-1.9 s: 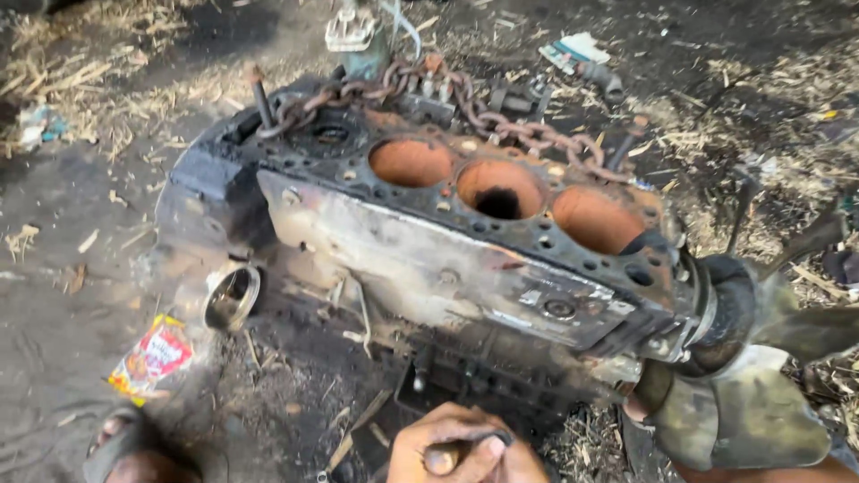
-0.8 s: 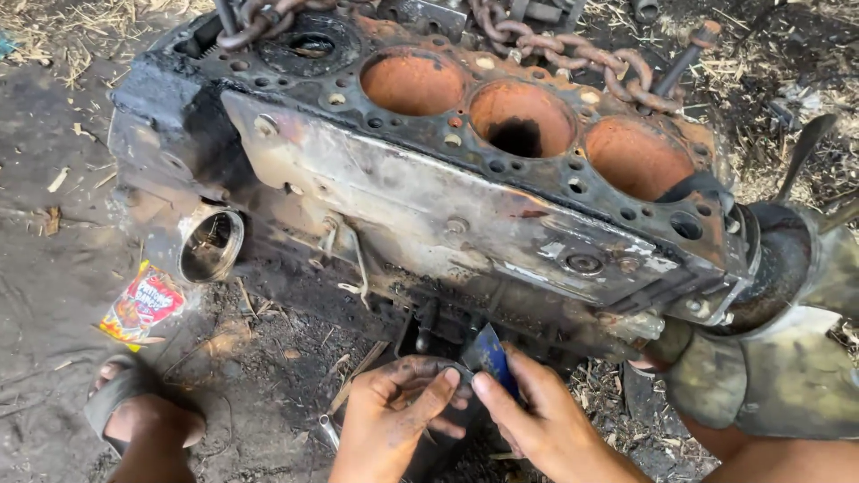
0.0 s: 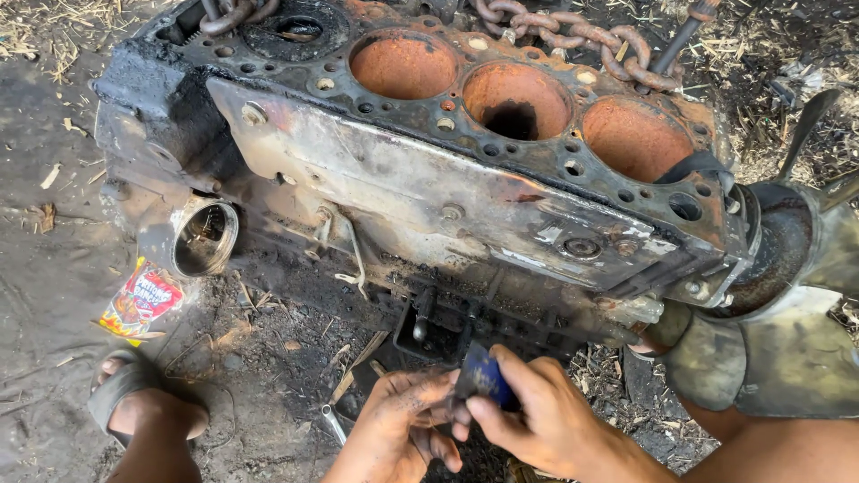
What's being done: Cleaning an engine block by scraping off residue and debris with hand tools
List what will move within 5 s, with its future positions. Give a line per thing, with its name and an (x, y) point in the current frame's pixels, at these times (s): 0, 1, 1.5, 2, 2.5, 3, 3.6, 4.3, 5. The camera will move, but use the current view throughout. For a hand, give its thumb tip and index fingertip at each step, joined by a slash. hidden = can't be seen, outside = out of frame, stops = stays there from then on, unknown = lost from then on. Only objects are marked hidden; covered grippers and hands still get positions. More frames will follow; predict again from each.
blue-bladed scraper with wooden handle: (489, 381) (506, 355) (512, 367) (516, 352) (503, 360) (516, 378) (510, 359) (524, 375) (508, 372)
small gray piece of sandpaper: (454, 394) (464, 365) (468, 380) (465, 361) (465, 374) (460, 371) (463, 372) (461, 393) (468, 392)
left hand: (449, 375)/(469, 392) (443, 366)/(459, 375) (452, 374)/(467, 397) (446, 370)/(457, 373) (453, 376)/(466, 387) (447, 375)/(457, 389) (460, 387)/(460, 380) (450, 389)/(454, 406) (464, 394)/(469, 397)
right hand: (467, 406)/(474, 398) (481, 381)/(481, 364) (482, 390)/(494, 377) (489, 379)/(491, 362) (479, 381)/(472, 389) (487, 403)/(489, 387) (483, 383)/(492, 376) (500, 408)/(495, 401) (481, 400)/(487, 394)

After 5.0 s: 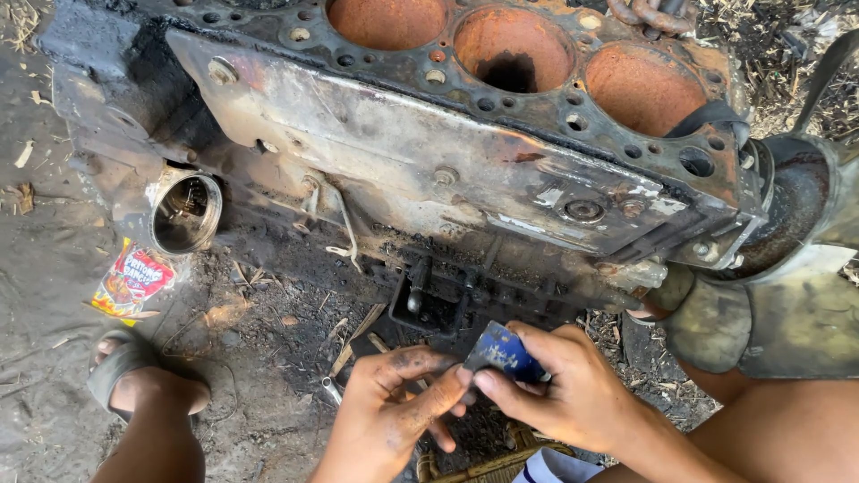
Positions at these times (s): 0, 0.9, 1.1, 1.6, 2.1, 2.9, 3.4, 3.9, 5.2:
blue-bladed scraper with wooden handle: (507, 356) (511, 350) (512, 348) (514, 340) (508, 356) (520, 334) (503, 355) (541, 325) (506, 406)
small gray piece of sandpaper: (467, 377) (468, 364) (471, 363) (468, 360) (466, 376) (454, 345) (460, 371) (478, 383) (472, 411)
left hand: (463, 380)/(469, 381) (459, 371)/(467, 373) (462, 374)/(469, 379) (463, 374)/(470, 372) (458, 378)/(463, 387) (454, 362)/(458, 361) (467, 389)/(462, 393) (473, 398)/(481, 401) (471, 404)/(481, 414)
right hand: (480, 385)/(486, 380) (481, 378)/(482, 370) (481, 380)/(491, 367) (484, 370)/(483, 349) (480, 388)/(482, 367) (487, 366)/(495, 334) (480, 379)/(499, 373) (502, 352)/(522, 322) (493, 422)/(502, 382)

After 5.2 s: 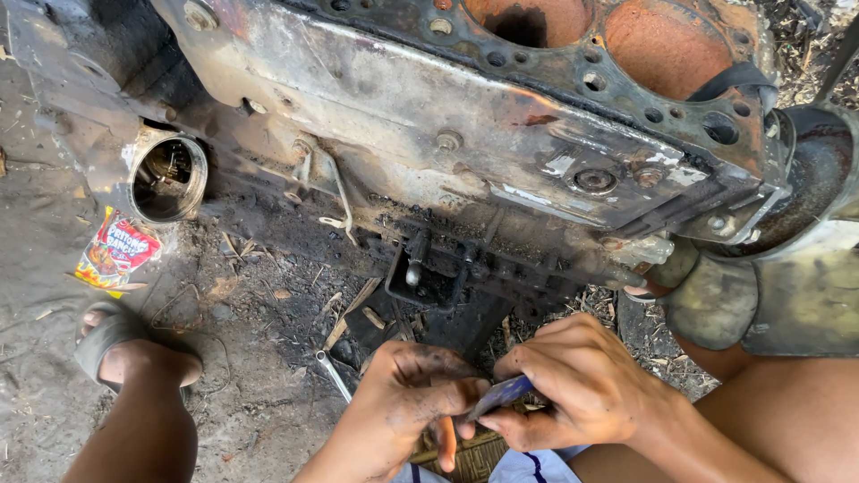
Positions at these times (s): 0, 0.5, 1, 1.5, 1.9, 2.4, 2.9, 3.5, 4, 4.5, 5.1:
blue-bladed scraper with wooden handle: (507, 393) (507, 344) (516, 353) (511, 338) (540, 288) (499, 292) (507, 267) (477, 310) (477, 314) (485, 312) (471, 311)
small gray piece of sandpaper: (472, 398) (460, 360) (475, 372) (450, 369) hidden hidden hidden hidden hidden hidden hidden
left hand: (471, 391)/(481, 401) (467, 374)/(463, 377) (478, 393)/(475, 387) (468, 374)/(454, 357) (434, 323)/(428, 317) (411, 300)/(412, 267) (416, 299)/(411, 262) (404, 309)/(405, 255) (370, 307)/(402, 251) (363, 351)/(384, 291) (362, 357)/(376, 312)
right hand: (494, 410)/(504, 368) (490, 372)/(504, 327) (500, 395)/(506, 369) (483, 367)/(492, 355) (517, 301)/(517, 284) (506, 318)/(498, 260) (510, 303)/(498, 255) (539, 343)/(494, 313) (533, 329)/(497, 315) (528, 314)/(489, 304) (515, 309)/(486, 309)

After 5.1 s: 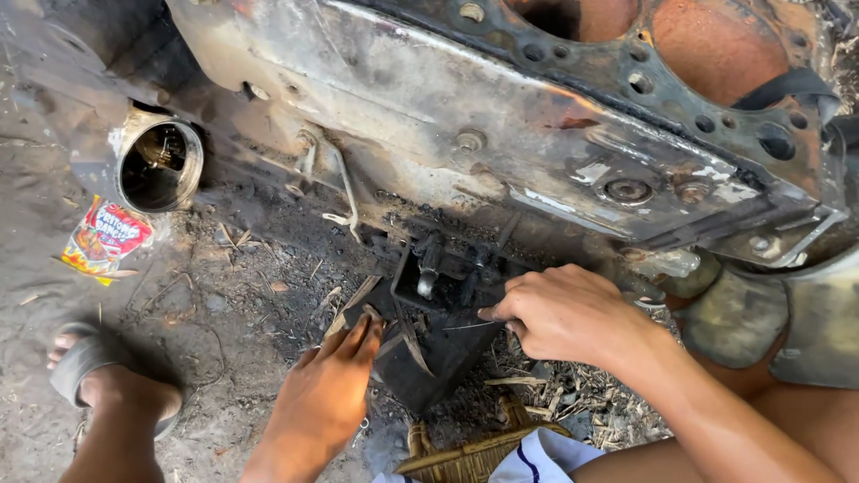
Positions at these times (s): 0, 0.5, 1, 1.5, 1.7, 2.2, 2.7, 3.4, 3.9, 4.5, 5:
blue-bladed scraper with wooden handle: (483, 322) (514, 346) (483, 338) (472, 343) (469, 342) (440, 325) (400, 312) (485, 331) (476, 355) (468, 336) (461, 331)
left hand: (364, 367)/(380, 318) (364, 395)/(374, 355) (381, 392)/(376, 355) (388, 393)/(379, 354) (391, 394)/(379, 354) (392, 392)/(385, 355) (391, 390)/(384, 360) (389, 385)/(375, 351) (453, 345)/(467, 342) (457, 329)/(471, 336) (445, 321)/(462, 329)
right hand: (532, 322)/(499, 320) (557, 370)/(540, 337) (513, 370)/(503, 330) (490, 374)/(484, 343) (486, 369)/(482, 336) (454, 357)/(448, 336) (416, 342)/(420, 342) (506, 378)/(501, 346) (491, 386)/(478, 355) (474, 350)/(480, 344) (466, 339)/(476, 360)

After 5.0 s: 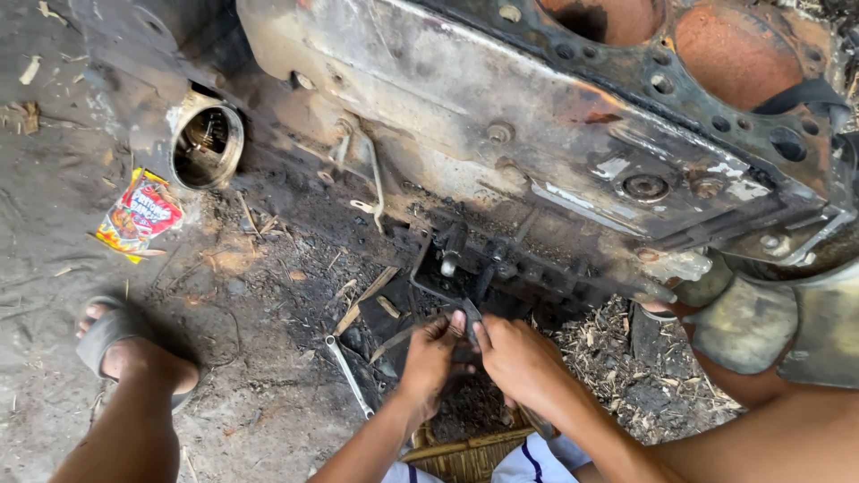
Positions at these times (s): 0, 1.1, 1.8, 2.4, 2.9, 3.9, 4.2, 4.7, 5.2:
blue-bladed scraper with wooden handle: (474, 325) hidden (470, 341) (459, 332) (461, 335) (450, 328) (462, 341) (475, 350) (475, 347)
left hand: (458, 315)/(474, 325) (470, 317)/(477, 328) (457, 334)/(470, 345) (444, 325)/(458, 341) (444, 327)/(457, 345) (435, 320)/(450, 331) (446, 331)/(460, 346) (461, 343)/(474, 361) (460, 341)/(474, 356)

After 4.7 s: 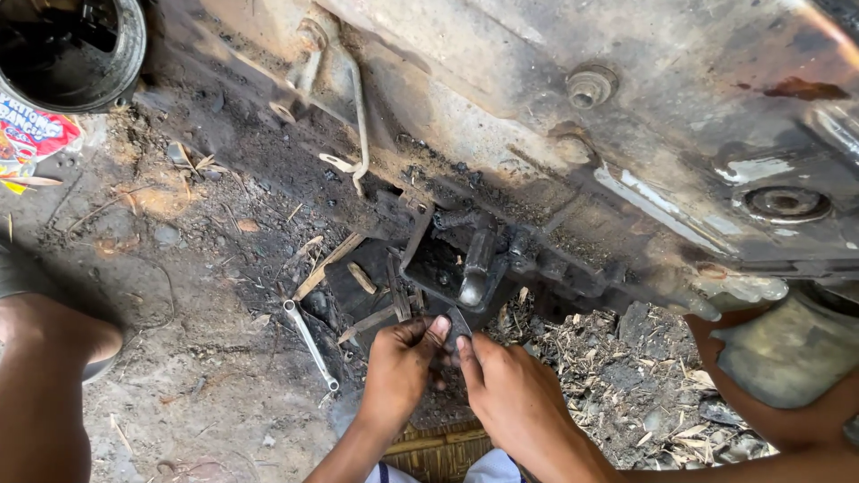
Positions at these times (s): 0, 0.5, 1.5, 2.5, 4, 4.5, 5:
blue-bladed scraper with wooden handle: (460, 333) (460, 331) (458, 327) (439, 321) (439, 339) (470, 373) (445, 365)
left hand: (443, 323)/(457, 346) (443, 323)/(457, 340) (442, 319)/(456, 342) (424, 316)/(436, 337) (410, 312)/(423, 334) (438, 333)/(452, 338) (487, 389)/(465, 352)
right hand: (465, 350)/(471, 380) (462, 348)/(463, 356) (463, 342)/(469, 361) (442, 338)/(450, 351) (429, 354)/(437, 378) (473, 397)/(464, 383) (486, 409)/(483, 378)

